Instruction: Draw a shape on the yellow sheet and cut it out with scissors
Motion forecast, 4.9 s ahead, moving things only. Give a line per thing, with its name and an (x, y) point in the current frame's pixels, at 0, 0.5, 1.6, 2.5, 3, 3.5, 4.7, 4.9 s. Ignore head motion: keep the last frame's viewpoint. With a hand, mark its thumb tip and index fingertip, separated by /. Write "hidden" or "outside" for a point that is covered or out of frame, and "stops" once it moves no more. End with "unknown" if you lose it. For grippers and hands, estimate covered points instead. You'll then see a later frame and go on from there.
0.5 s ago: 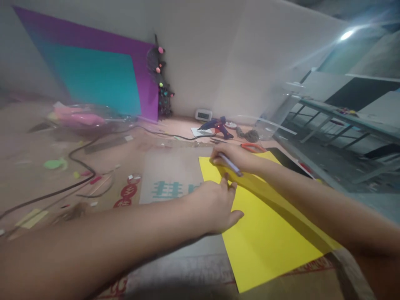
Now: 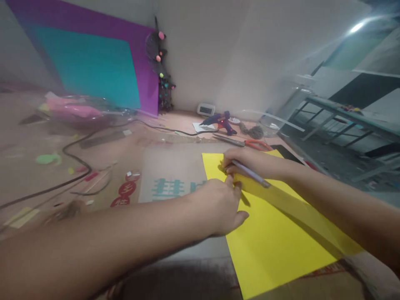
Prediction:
yellow paper sheet: (272, 223) (272, 222) (264, 216) (265, 218) (266, 218) (267, 218) (259, 212) (260, 213)
lavender pen: (248, 172) (245, 163) (221, 161) (215, 158) (245, 162) hidden (223, 157) (221, 156)
right hand: (225, 167)/(224, 169) (222, 160)/(218, 162) (208, 154)/(204, 158) (206, 150)/(202, 152) (227, 159)/(225, 161) unknown

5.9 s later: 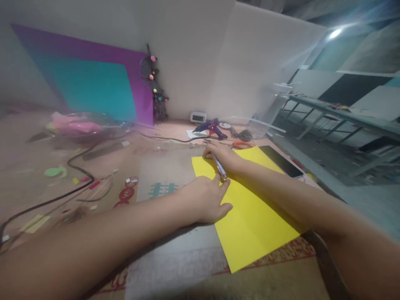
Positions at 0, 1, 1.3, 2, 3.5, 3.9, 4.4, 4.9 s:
lavender pen: (219, 167) (218, 168) (220, 164) (242, 146) (239, 145) (247, 144) (242, 149) (235, 159)
left hand: (232, 207)/(227, 181) (232, 206)/(227, 182) (232, 206)/(227, 182) (222, 180)/(215, 179) (238, 228)/(237, 234) (259, 214)/(253, 188) (224, 239)/(224, 245) (203, 191)/(202, 182)
right hand: (208, 156)/(206, 158) (206, 159)/(203, 162) (204, 159)/(202, 162) (224, 144)/(227, 144) (223, 144)/(225, 144) (233, 139)/(235, 139) (226, 143)/(227, 144) (217, 153)/(218, 153)

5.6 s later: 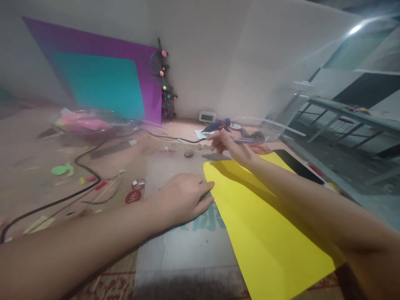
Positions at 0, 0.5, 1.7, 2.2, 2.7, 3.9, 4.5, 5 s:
lavender pen: (241, 141) (231, 152) (226, 156) (227, 156) (227, 157) (230, 157) (232, 154) (233, 152)
left hand: (210, 198)/(211, 189) (209, 186)/(201, 171) (203, 182)/(200, 177) stops
right hand: (214, 134)/(208, 144) (210, 151)/(217, 152) (201, 158)/(213, 160) (201, 158)/(213, 161) (202, 159)/(214, 161) (210, 160)/(218, 161) (214, 163)/(222, 162) (216, 166)/(224, 164)

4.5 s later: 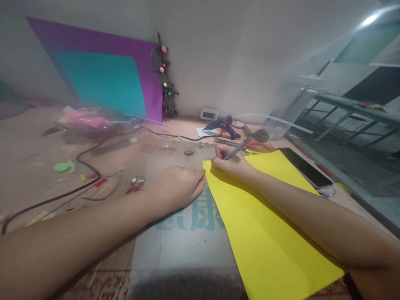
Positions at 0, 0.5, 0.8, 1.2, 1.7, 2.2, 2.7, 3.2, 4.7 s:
yellow paper sheet: (271, 223) (271, 224) (271, 225) (271, 225) (271, 225) (273, 223) (278, 227) (276, 224) (273, 224)
lavender pen: (234, 152) (235, 150) (234, 152) (233, 157) (230, 166) (261, 135) (295, 119) (231, 150) (226, 153)
left hand: (205, 181)/(203, 177) (204, 182)/(201, 178) (203, 181)/(203, 176) (204, 181)/(201, 178) (203, 182)/(199, 181) (204, 180)/(203, 179) (191, 156)/(195, 149) (198, 175)/(203, 174) (196, 175)/(203, 174)
right hand: (215, 161)/(223, 160) (217, 164)/(225, 162) (218, 168)/(227, 166) (217, 176)/(227, 173) (215, 187)/(223, 183) (225, 138)/(242, 146) (241, 120)/(247, 133) (211, 157)/(213, 158) (209, 159)/(211, 161)

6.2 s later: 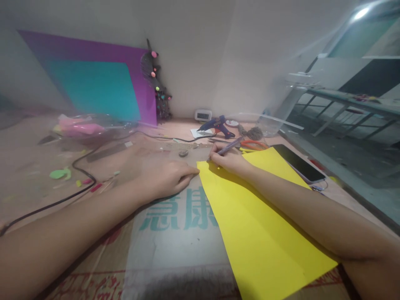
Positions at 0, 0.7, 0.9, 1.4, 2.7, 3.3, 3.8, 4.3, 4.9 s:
yellow paper sheet: (262, 220) (263, 221) (263, 221) (265, 221) (274, 221) (261, 218) (261, 207) (250, 238) (264, 240)
lavender pen: (227, 149) (231, 143) (230, 144) (241, 146) (236, 160) (226, 168) (220, 164) (233, 171) (232, 171)
small round metal cap: (183, 153) (183, 153) (183, 153) (183, 153) (221, 158) (213, 163) (211, 161) (218, 168) (218, 167)
left hand: (190, 176)/(198, 174) (190, 176)/(199, 174) (190, 176)/(199, 174) (190, 176)/(199, 174) (215, 182)/(210, 178) (207, 192)/(207, 185) (207, 191)/(208, 185) (206, 191)/(201, 184) (206, 189)/(200, 180)
right hand: (213, 156)/(214, 159) (218, 156)/(221, 157) (218, 157)/(222, 158) (222, 155)/(220, 154) (223, 160)/(223, 157) (218, 164)/(215, 165) (211, 160)/(209, 160) (222, 170)/(221, 168) (221, 169)/(219, 168)

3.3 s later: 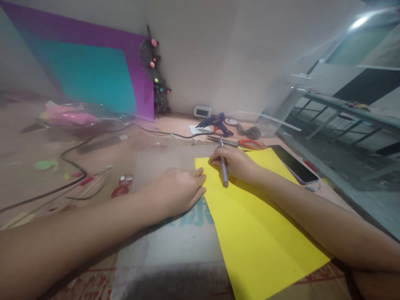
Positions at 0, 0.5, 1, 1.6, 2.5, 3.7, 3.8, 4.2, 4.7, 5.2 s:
yellow paper sheet: (258, 217) (256, 205) (246, 236) (257, 237) (254, 220) stops
lavender pen: (224, 167) (218, 162) (230, 169) (230, 169) (235, 139) (224, 147) stops
small round metal cap: (211, 161) (208, 159) (215, 166) (215, 166) (218, 148) hidden hidden hidden hidden hidden
left hand: (203, 189)/(204, 183) (204, 189)/(205, 182) (203, 188)/(197, 181) (203, 186)/(197, 178) (204, 187)/(196, 180) (192, 167)/(191, 169) stops
right hand: (215, 162)/(212, 162) (209, 158)/(207, 158) (219, 168)/(219, 166) (218, 167)/(217, 166) (221, 135)/(217, 138) (202, 152)/(212, 154) (202, 152)/(212, 154) (202, 152)/(212, 154) (202, 152)/(212, 154) (206, 151)/(215, 154)

